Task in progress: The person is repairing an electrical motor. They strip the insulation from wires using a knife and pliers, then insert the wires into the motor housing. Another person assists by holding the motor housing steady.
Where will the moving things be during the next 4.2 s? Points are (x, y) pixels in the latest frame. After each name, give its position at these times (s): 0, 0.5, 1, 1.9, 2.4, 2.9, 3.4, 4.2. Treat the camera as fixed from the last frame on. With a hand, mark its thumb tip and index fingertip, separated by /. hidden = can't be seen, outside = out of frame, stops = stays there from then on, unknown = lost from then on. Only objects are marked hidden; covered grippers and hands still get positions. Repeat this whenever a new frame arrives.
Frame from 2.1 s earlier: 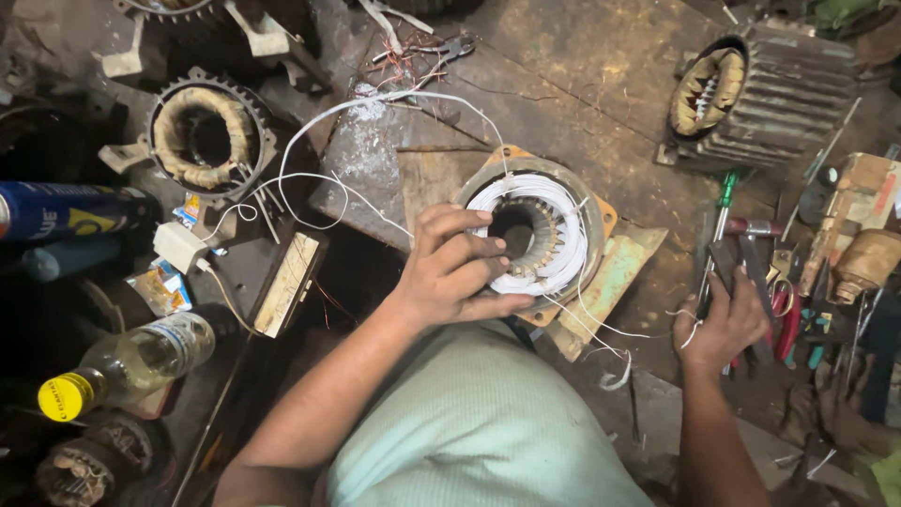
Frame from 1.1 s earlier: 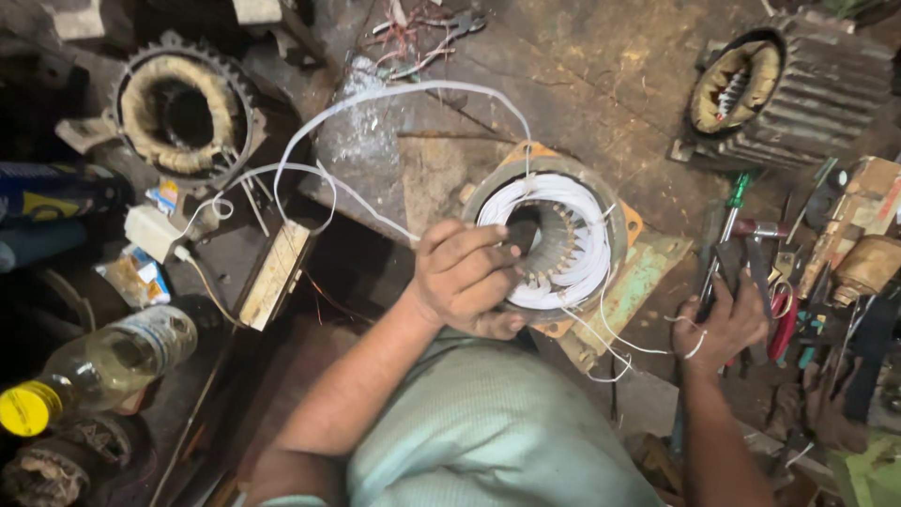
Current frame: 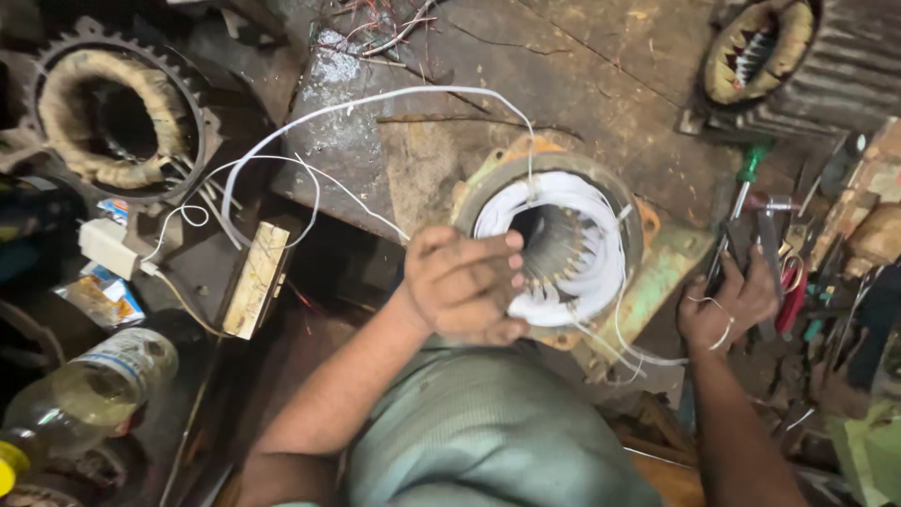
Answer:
left hand: (526, 312)/(510, 283) (527, 213)/(512, 91) (493, 196)/(452, 125) (582, 502)/(606, 464) outside outside (478, 386)/(523, 350) (357, 303)/(366, 274)
right hand: (698, 276)/(727, 256) (686, 259)/(711, 237) (676, 248)/(702, 223) (670, 228)/(695, 209) (669, 221)/(696, 204) (676, 222)/(700, 206) (690, 231)/(711, 209) (687, 250)/(725, 220)

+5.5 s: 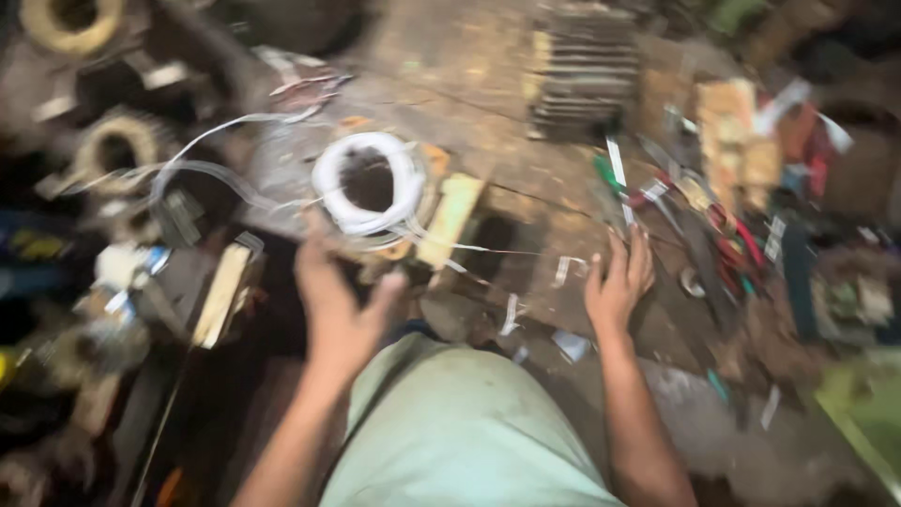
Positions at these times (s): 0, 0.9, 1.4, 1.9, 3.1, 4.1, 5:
motor stator housing with white wire coil: (383, 194) (380, 167) (360, 178) stops
left hand: (398, 283)/(319, 233) (388, 248)/(322, 142) (367, 261)/(307, 173) (358, 265)/(340, 230) (296, 273)/(275, 260) (295, 223)/(271, 208) (320, 242)/(305, 220)
right hand: (596, 255)/(613, 228) (467, 215)/(475, 208) (456, 230)/(459, 216) (551, 258)/(563, 262) (527, 290)/(538, 305) (521, 264)/(531, 276) (568, 254)/(568, 263)

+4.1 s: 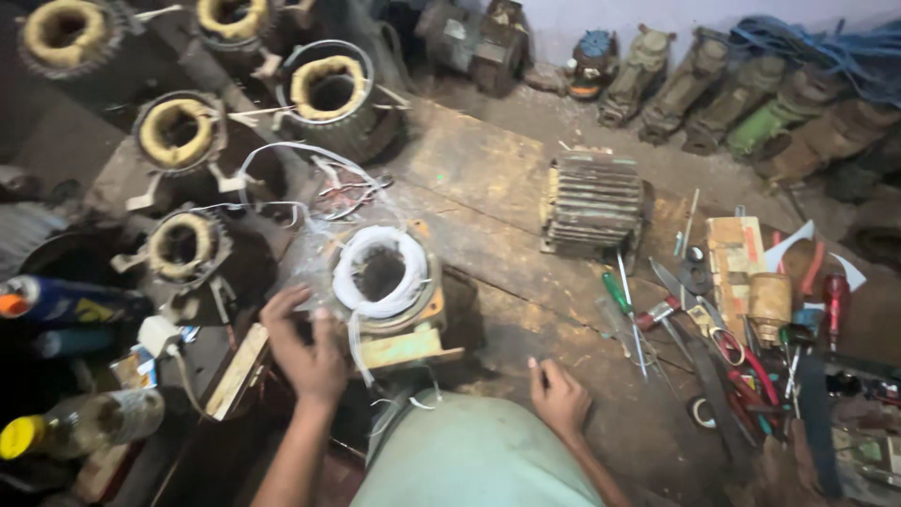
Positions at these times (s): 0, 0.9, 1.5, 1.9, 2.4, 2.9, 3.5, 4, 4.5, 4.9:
motor end cover with grey cable: hidden (456, 95) (456, 95) (475, 169) (497, 222) (503, 221) (496, 235) (506, 279) (506, 278) (491, 258)
left hand: (323, 311)/(305, 296) (343, 329)/(332, 308) (359, 336)/(349, 311) (326, 379)/(311, 362) (402, 318)/(394, 303) (487, 196)/(483, 173) (471, 186)/(470, 193) (494, 295)/(490, 270) (480, 277)/(478, 267) (466, 227)/(466, 230)
right hand: (532, 361)/(542, 374) (579, 356)/(579, 364) (504, 209)/(509, 191) (468, 157)/(471, 145) (520, 230)/(511, 236) (508, 260)/(506, 244) (497, 295)/(501, 295) (516, 379)/(520, 369) (526, 369)/(529, 370) (514, 295)/(505, 291)

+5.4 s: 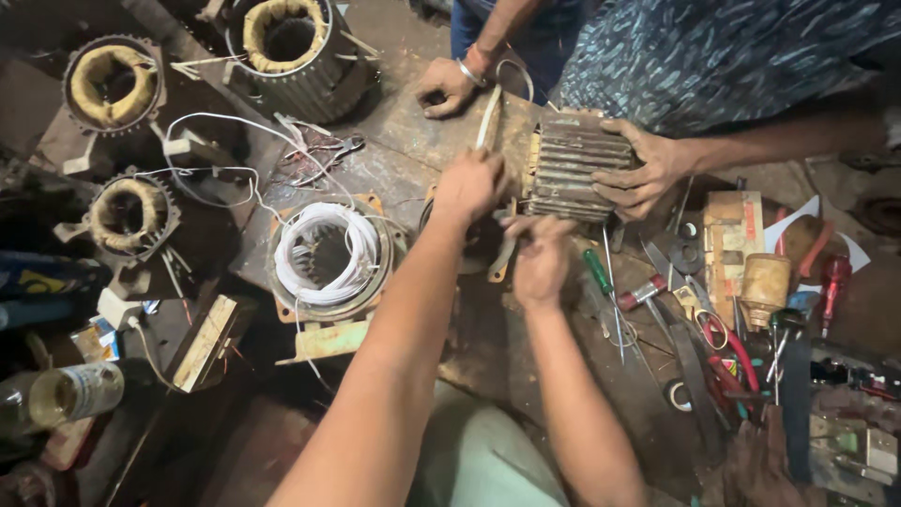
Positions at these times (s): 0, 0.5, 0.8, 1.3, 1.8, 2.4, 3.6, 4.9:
motor end cover with grey cable: (479, 232) (470, 223) (471, 231) (471, 229) (481, 228) (464, 229) (486, 306) (476, 307)
left hand: (513, 169)/(495, 169) (509, 163)/(484, 178) (503, 163)/(482, 178) (504, 163)/(482, 176) (511, 160)/(485, 130) (484, 156)/(459, 162) (478, 285)/(486, 264) (471, 368)/(489, 326)
right hand: (574, 218)/(542, 235) (543, 232)/(523, 264) (526, 249)/(518, 283) (519, 264)/(509, 296) (537, 304)/(525, 294) (537, 360)/(546, 364) (505, 345)/(542, 293) (509, 334)/(515, 277)

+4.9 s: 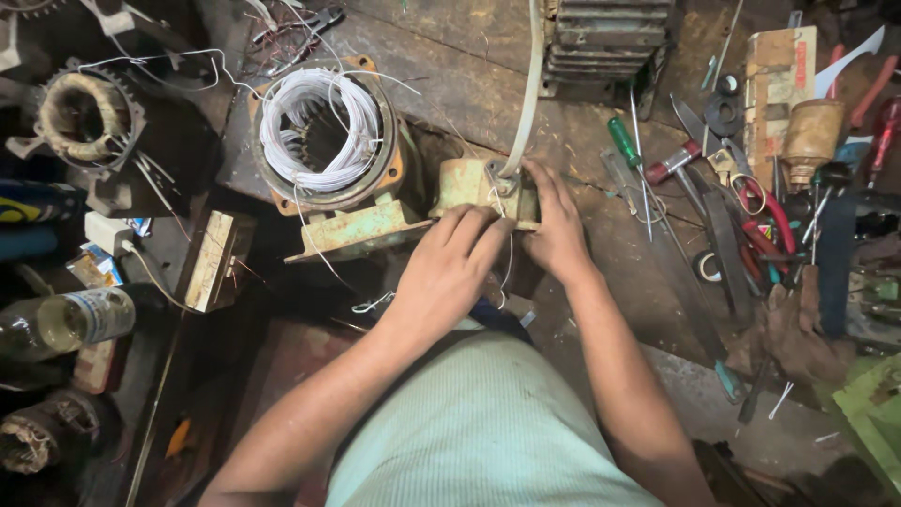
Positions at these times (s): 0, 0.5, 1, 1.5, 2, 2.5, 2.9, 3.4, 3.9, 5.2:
motor end cover with grey cable: (486, 194) (486, 184) (496, 163) (511, 167) (537, 202) (539, 205) (548, 200) (549, 198) (549, 199) (521, 153)
stained tan plastic bottle: (812, 138) (812, 138) (812, 138) (812, 138) (824, 116) (740, 143) (655, 163) (640, 157) (737, 150) (807, 156)
left hand: (487, 257)/(503, 210) (468, 252)/(457, 247) (498, 216)/(504, 169) (510, 200)/(504, 128) (511, 237)/(517, 164) (507, 241)/(527, 160) (519, 235)/(531, 156) (517, 226)/(535, 153) (517, 233)/(533, 154) (489, 126)/(480, 90)
right hand: (523, 225)/(526, 159) (515, 214)/(526, 146) (537, 187)/(541, 119) (526, 198)/(537, 126) (776, 106)/(870, 69) (774, 153)/(759, 109) (638, 186)/(708, 133) (611, 182)/(683, 129) (748, 175)/(771, 131) (591, 152)/(568, 161)

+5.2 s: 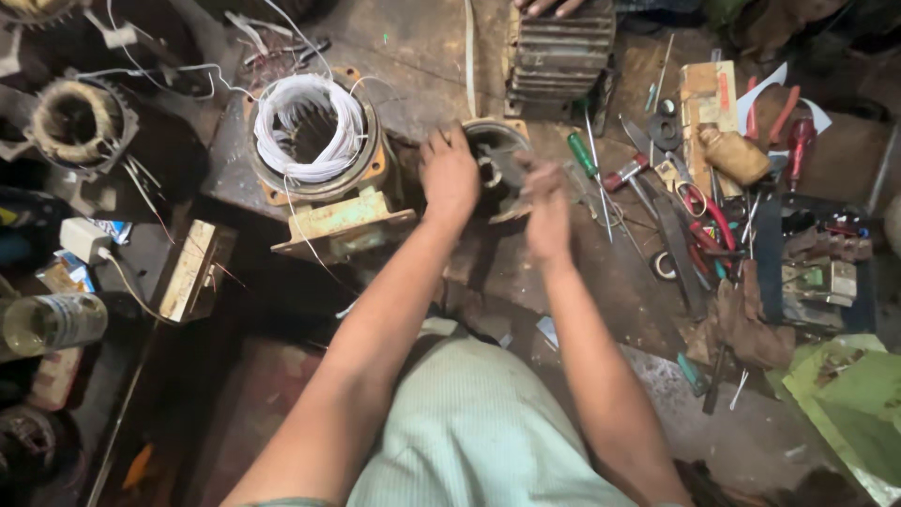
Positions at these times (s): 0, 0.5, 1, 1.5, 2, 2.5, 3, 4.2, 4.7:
left hand: (460, 147)/(452, 115) (528, 227)/(514, 209) (516, 199)/(504, 200) (471, 167)/(442, 155) (461, 166)/(428, 154) (463, 170)/(435, 158) (461, 166)/(433, 155) (488, 151)/(457, 141) (495, 160)/(465, 160)
right hand: (551, 165)/(531, 175) (608, 163)/(588, 195) (601, 152)/(582, 190) (573, 141)/(561, 180) (554, 143)/(558, 181) (547, 159)/(553, 191) (553, 187)/(559, 224) (557, 276)/(566, 232) (634, 188)/(585, 224)

